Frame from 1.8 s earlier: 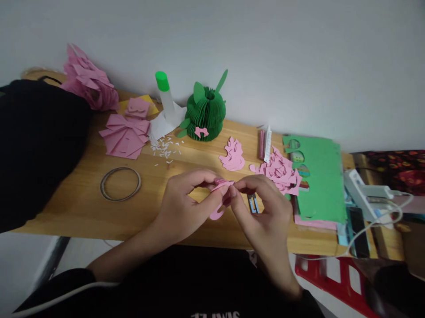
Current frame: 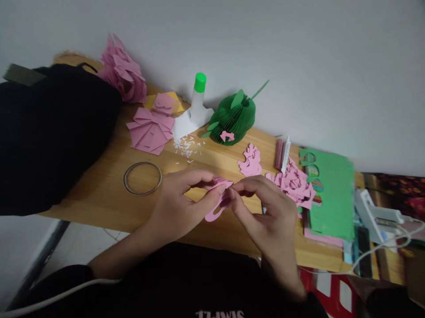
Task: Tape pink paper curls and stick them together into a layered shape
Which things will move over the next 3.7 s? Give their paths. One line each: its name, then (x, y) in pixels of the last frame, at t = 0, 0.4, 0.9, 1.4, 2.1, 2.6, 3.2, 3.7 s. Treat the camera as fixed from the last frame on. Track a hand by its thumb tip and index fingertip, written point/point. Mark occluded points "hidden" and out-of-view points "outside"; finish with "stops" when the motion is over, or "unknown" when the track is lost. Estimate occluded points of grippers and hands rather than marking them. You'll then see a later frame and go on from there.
pink figure-eight paper cutout: (218, 198) (219, 198) (185, 189) (182, 185) (222, 206) (229, 175) (235, 165) (248, 162)
left hand: (219, 186)/(220, 189) (221, 187)/(223, 189) (186, 173)/(183, 173) (182, 163)/(177, 166) (228, 187)/(221, 184) (238, 190)/(231, 164) (230, 184)/(220, 138) (238, 185)/(244, 183)
right hand: (235, 192)/(233, 194) (236, 192)/(234, 196) (213, 167)/(210, 170) (192, 156)/(192, 176) (234, 192)/(235, 198) (241, 176)/(243, 175) (243, 188)/(243, 189) (251, 191)/(250, 189)

